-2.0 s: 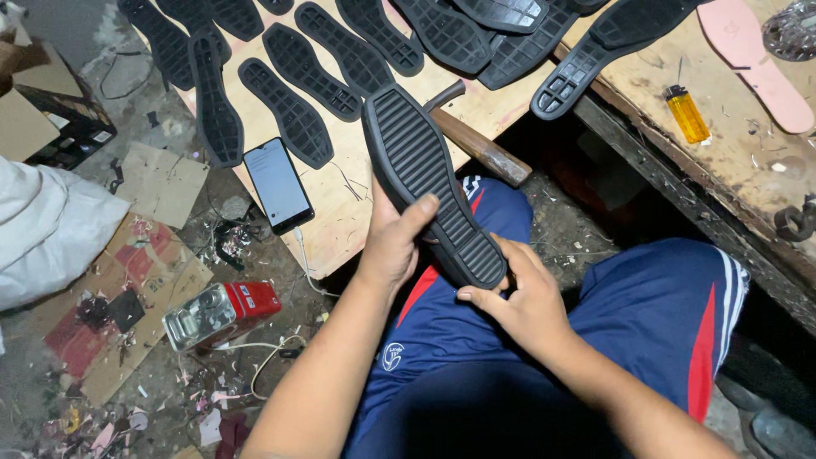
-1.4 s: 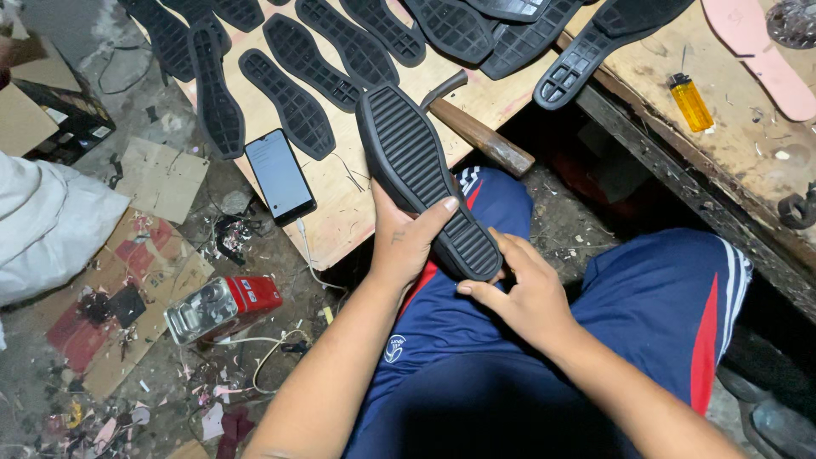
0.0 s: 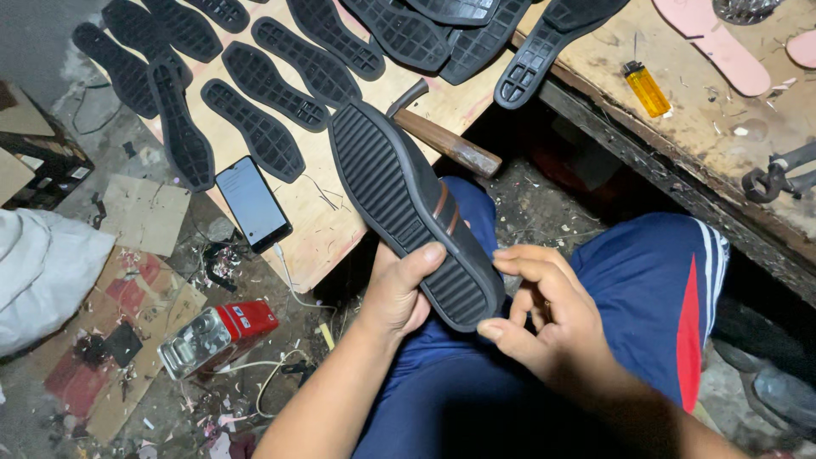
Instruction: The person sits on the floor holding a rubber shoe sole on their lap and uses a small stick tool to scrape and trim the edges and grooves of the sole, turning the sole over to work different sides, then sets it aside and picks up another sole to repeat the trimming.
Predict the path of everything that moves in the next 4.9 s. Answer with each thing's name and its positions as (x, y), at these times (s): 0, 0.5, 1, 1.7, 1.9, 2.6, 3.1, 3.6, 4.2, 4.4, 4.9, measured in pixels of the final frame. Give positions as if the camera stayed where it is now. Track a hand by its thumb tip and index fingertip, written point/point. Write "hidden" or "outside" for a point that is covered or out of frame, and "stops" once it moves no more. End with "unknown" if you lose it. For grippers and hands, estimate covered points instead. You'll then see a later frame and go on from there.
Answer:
black shoe with ribbed rubber sole: (413, 217) (418, 216) (441, 207) (444, 211) (439, 222) (471, 243) (535, 267) (523, 252) (470, 265) (466, 259) (451, 269)
left hand: (439, 248)/(443, 199) (459, 269)/(457, 209) (463, 221)/(444, 191) (488, 251)/(446, 208) (466, 241)/(452, 212) (491, 313)/(480, 224) (525, 361)/(506, 223) (487, 325)/(486, 208) (456, 326)/(459, 223) (455, 325)/(458, 220) (433, 335)/(484, 238)
right hand: (484, 329)/(498, 267) (485, 333)/(500, 288) (497, 319)/(521, 250) (498, 329)/(521, 257) (500, 338)/(516, 263) (548, 287)/(552, 244) (596, 250)/(615, 193) (582, 274)/(608, 244) (515, 271)/(529, 243) (504, 263)/(517, 231) (509, 176)/(490, 149)

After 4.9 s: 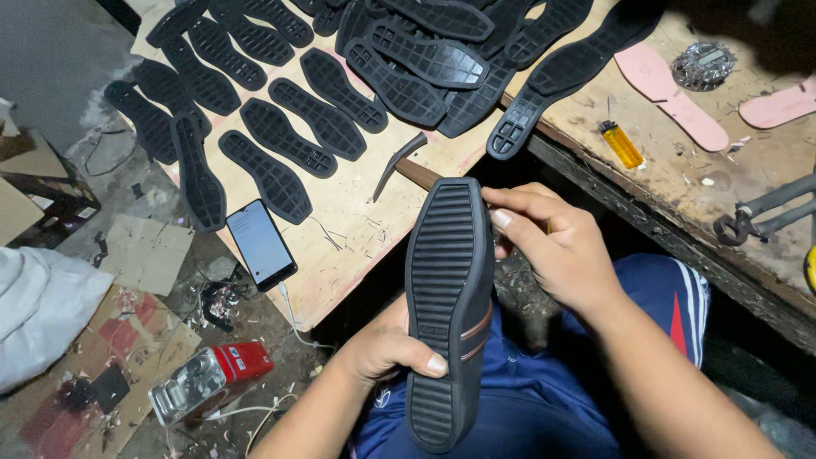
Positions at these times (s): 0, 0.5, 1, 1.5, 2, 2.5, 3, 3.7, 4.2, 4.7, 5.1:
black shoe with ribbed rubber sole: (449, 306) (450, 307) (448, 303) (439, 282) (439, 285) (419, 252) (419, 249) (418, 269) (431, 273) (426, 274) (419, 272)
thin yellow stick tool: hidden (545, 244) hidden hidden hidden hidden hidden (600, 339) (500, 326) (512, 343) (504, 345)
left hand: (433, 368)/(480, 277) (437, 368)/(470, 295) (446, 363)/(473, 280) (459, 331)/(454, 259) (458, 332)/(454, 258) (447, 261)/(433, 236) (446, 259)/(431, 233) (447, 309)/(449, 264) (476, 334)/(471, 287) (472, 334)/(467, 292) (471, 331)/(459, 289)
right hand: (500, 221)/(483, 197) (493, 259)/(483, 212) (495, 265)/(492, 221) (478, 331)/(470, 285) (475, 337)/(465, 295) (505, 326)/(505, 273) (488, 331)/(502, 273) (581, 334)/(567, 295) (519, 368)/(515, 338) (532, 376)/(527, 356) (519, 394)/(513, 368)

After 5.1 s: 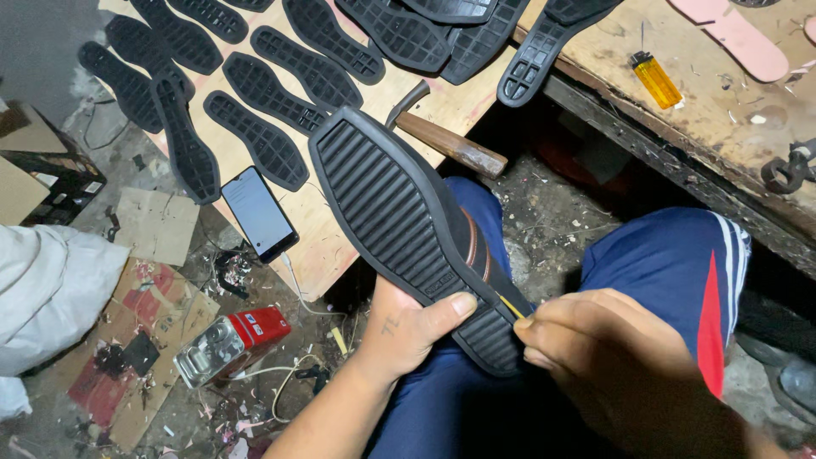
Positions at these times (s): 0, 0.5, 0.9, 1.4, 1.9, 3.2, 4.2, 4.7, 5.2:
black shoe with ribbed rubber sole: (417, 237) (390, 239) (415, 225) (413, 224) (415, 229) (416, 228) (409, 217) (409, 213) (413, 224)
thin yellow stick tool: (518, 312) (530, 339) (538, 319) (550, 285) (551, 284) (539, 295) (508, 301) (498, 305) (562, 299)
left hand: (478, 304)/(464, 255) (454, 303)/(445, 240) (449, 259)/(438, 214) (437, 235)/(433, 210) (434, 234)/(430, 217) (441, 232)/(430, 215) (446, 233)/(414, 206) (450, 232)/(407, 203) (443, 234)/(418, 212)
right hand: (534, 364)/(527, 338) (549, 384)/(535, 376) (542, 318)/(542, 307) (530, 300)/(530, 294) (530, 298)/(528, 292) (521, 309)/(519, 304) (495, 320)/(491, 304) (489, 322)/(481, 302) (547, 309)/(541, 301)

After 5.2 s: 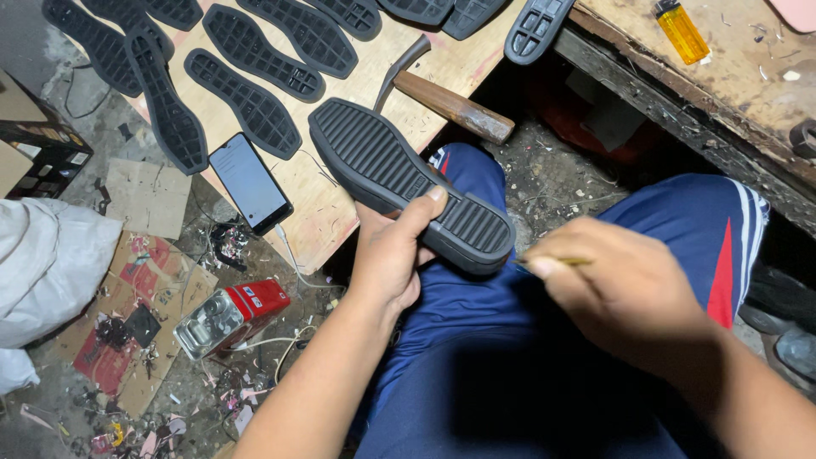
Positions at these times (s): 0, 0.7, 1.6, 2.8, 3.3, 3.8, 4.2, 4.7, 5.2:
black shoe with ribbed rubber sole: (407, 187) (422, 211) (401, 186) (411, 179) (412, 181) (421, 182) (444, 200) (433, 230) (426, 231)
thin yellow stick tool: (558, 261) (525, 214) (502, 224) (462, 235) (467, 244) (506, 252) (506, 272) (506, 295) (500, 297)
left hand: (437, 197)/(411, 175) (438, 198)/(446, 201) (417, 191)/(394, 160) (439, 188)/(415, 153) (440, 189)/(416, 155) (441, 196)/(417, 148) (456, 246)/(439, 148) (445, 248)/(429, 181) (433, 221)/(423, 177)
right hand: (543, 272)/(537, 264) (482, 236)/(485, 234) (469, 257)/(462, 227) (464, 245)/(455, 230) (467, 252)/(462, 241) (490, 251)/(484, 248) (472, 260)/(489, 188) (464, 286)/(487, 219) (461, 287)/(476, 224)

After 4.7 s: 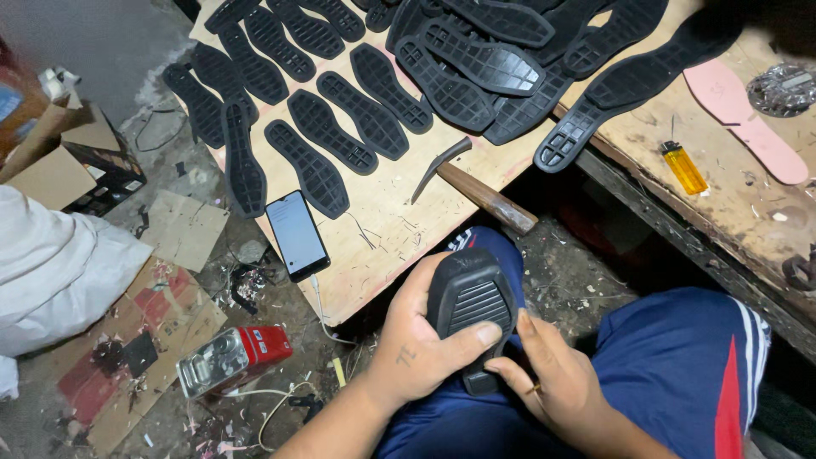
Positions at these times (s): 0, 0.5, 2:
black shoe with ribbed rubber sole: (473, 312) (466, 312) (540, 314)
thin yellow stick tool: (534, 388) (527, 389) (619, 358)
left hand: (489, 333)/(478, 269) (480, 306)/(473, 264) (559, 342)/(551, 290)
right hand: (491, 371)/(524, 310) (487, 371)/(512, 313) (598, 365)/(599, 336)

